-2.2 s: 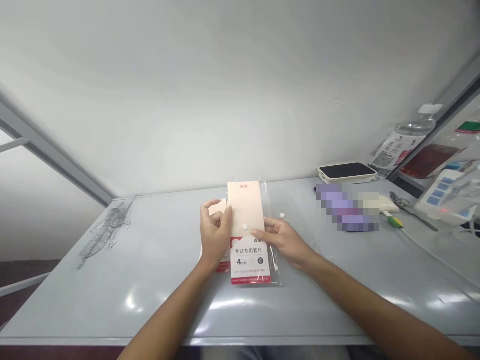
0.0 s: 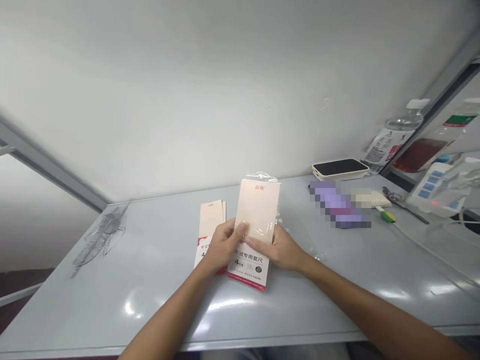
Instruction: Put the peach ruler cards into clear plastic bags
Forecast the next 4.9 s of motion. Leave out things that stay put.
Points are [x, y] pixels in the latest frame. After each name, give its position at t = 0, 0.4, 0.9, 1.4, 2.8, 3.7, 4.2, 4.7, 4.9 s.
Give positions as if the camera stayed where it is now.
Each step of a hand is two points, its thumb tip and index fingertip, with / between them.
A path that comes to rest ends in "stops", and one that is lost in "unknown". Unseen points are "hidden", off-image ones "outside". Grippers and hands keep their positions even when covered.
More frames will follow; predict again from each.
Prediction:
peach ruler card: [254, 233] [247, 235] [242, 247] [252, 268] stops
clear plastic snap bag: [254, 231] [247, 233] [242, 246] [252, 268] stops
peach ruler card: [210, 226] [210, 226] [210, 226] [210, 226] [209, 223] [227, 208] [237, 214] stops
clear plastic snap bag: [294, 224] [294, 224] [294, 224] [294, 224] [285, 230] [247, 212] [256, 215] [264, 220] [264, 220]
left hand: [245, 225]/[240, 240] [245, 224]/[239, 240] [239, 231]/[228, 247] [229, 241]/[206, 233] [215, 224]/[203, 199] [244, 232]/[243, 213] [237, 219]/[241, 213] [246, 227]/[250, 219] [245, 226]/[248, 217]
right hand: [249, 239]/[242, 236] [248, 238]/[244, 239] [255, 235]/[259, 228] [272, 226]/[288, 223] [276, 218]/[279, 223] [254, 240]/[241, 235] [256, 242]/[236, 230] [258, 219]/[271, 194] [257, 222]/[262, 203]

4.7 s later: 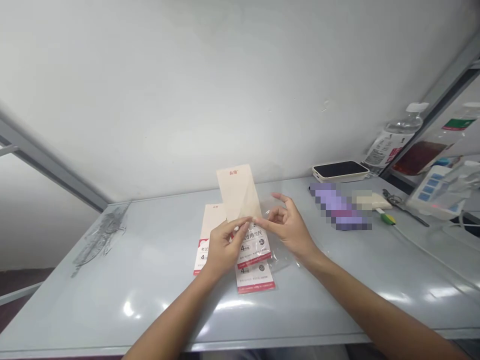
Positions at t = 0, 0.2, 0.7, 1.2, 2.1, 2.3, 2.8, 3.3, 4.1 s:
peach ruler card: [243, 215] [242, 214] [239, 214] [221, 208] [207, 198] [205, 198] [236, 210] [244, 220] [238, 228]
clear plastic snap bag: [266, 220] [266, 221] [270, 226] [269, 224] [270, 224] [269, 224] [264, 220] [266, 220] [258, 227]
left hand: [246, 228]/[251, 220] [246, 227]/[248, 217] [250, 230]/[247, 218] [242, 228]/[230, 210] [226, 216]/[216, 204] [224, 214]/[212, 203] [248, 228]/[243, 215] [250, 239]/[250, 215] [232, 215]/[237, 209]
right hand: [259, 220]/[271, 196] [258, 223]/[263, 204] [259, 223]/[261, 217] [261, 215]/[264, 215] [258, 220]/[257, 214] [260, 220]/[258, 213] [262, 217]/[260, 216] [270, 207]/[265, 205] [263, 216]/[256, 213]

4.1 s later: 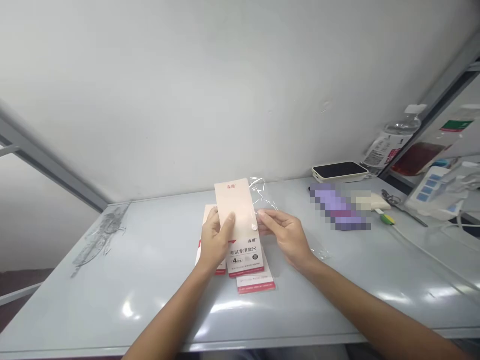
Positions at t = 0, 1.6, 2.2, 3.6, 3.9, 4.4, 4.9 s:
peach ruler card: [240, 228] [241, 254] [258, 235] [256, 238] [256, 239] [254, 236] [244, 239]
clear plastic snap bag: [261, 226] [250, 250] [261, 233] [256, 236] [256, 237] [254, 234] [244, 237]
left hand: [234, 215]/[238, 209] [238, 219]/[239, 220] [247, 227]/[234, 239] [250, 227]/[252, 235] [252, 232]/[256, 235] [252, 230]/[255, 233] [242, 231]/[229, 246]

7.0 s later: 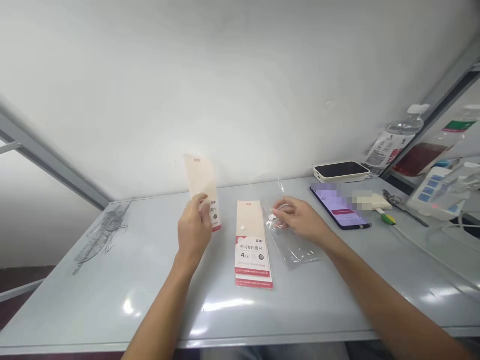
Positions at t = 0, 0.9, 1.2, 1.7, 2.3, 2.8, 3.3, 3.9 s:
peach ruler card: [204, 193] [238, 200] [239, 208] [249, 208] [213, 193] [222, 191] [212, 188] [240, 197]
clear plastic snap bag: [288, 222] [263, 211] [267, 219] [270, 219] [273, 219] [269, 218] [275, 214] [272, 213]
left hand: [207, 208]/[208, 197] [255, 233]/[248, 212] [239, 222]/[244, 215] [247, 227]/[249, 220] [233, 216]/[215, 197] [239, 221]/[237, 211] [231, 216]/[226, 206] [248, 226]/[244, 211]
right hand: [274, 211]/[275, 214] [261, 218]/[249, 219] [259, 220]/[252, 217] [257, 227]/[253, 225] [261, 218]/[258, 219] [259, 219]/[253, 218] [262, 216]/[256, 215] [262, 216]/[253, 220]

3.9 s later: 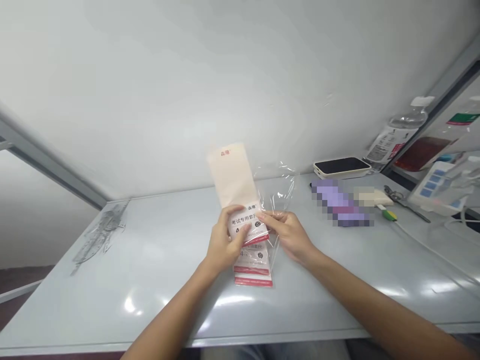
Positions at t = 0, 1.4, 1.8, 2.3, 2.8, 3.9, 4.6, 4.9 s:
peach ruler card: [238, 195] [261, 258] [268, 268] [263, 263] [255, 231] [254, 232] [261, 225] [261, 219]
clear plastic snap bag: [270, 212] [272, 247] [277, 253] [273, 253] [266, 225] [263, 228] [267, 222] [266, 219]
left hand: [246, 225]/[243, 210] [224, 208]/[230, 205] [236, 221]/[238, 229] [238, 222]/[225, 233] [237, 218]/[246, 225] [250, 225]/[247, 226] [250, 225]/[244, 238] [251, 223]/[253, 232]
right hand: [261, 215]/[252, 219] [261, 240]/[262, 248] [270, 249]/[272, 256] [265, 255]/[267, 257] [262, 226]/[265, 233] [255, 226]/[252, 229] [263, 215]/[258, 216] [262, 213]/[260, 215]

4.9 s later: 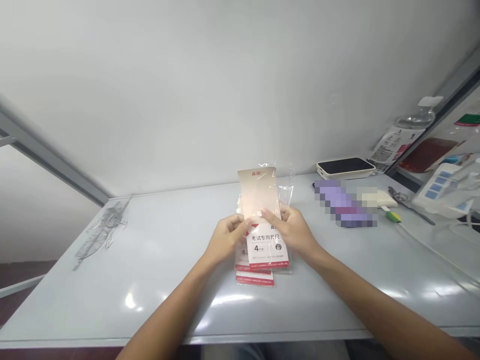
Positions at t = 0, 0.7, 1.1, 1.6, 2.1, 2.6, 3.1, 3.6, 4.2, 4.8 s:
peach ruler card: [263, 218] [265, 216] [264, 220] [258, 220] [262, 245] [259, 247] [268, 225] [267, 225] [266, 225] [264, 227]
clear plastic snap bag: [269, 218] [270, 217] [269, 220] [264, 217] [267, 242] [260, 244] [268, 223] [267, 223] stops
left hand: [253, 222]/[255, 231] [251, 223]/[259, 232] [256, 232]/[244, 243] [241, 220]/[239, 234] [237, 210]/[243, 215] [239, 214]/[228, 228] [249, 225]/[242, 235] [252, 231]/[248, 232] [251, 229]/[242, 244] [254, 229]/[252, 238]
right hand: [264, 212]/[262, 215] [269, 207]/[262, 210] [265, 214]/[264, 221] [270, 206]/[258, 225] [263, 223]/[251, 217] [254, 230]/[250, 232] [267, 210]/[262, 211] [264, 211]/[263, 214] [264, 211]/[264, 217] [262, 212]/[261, 219]

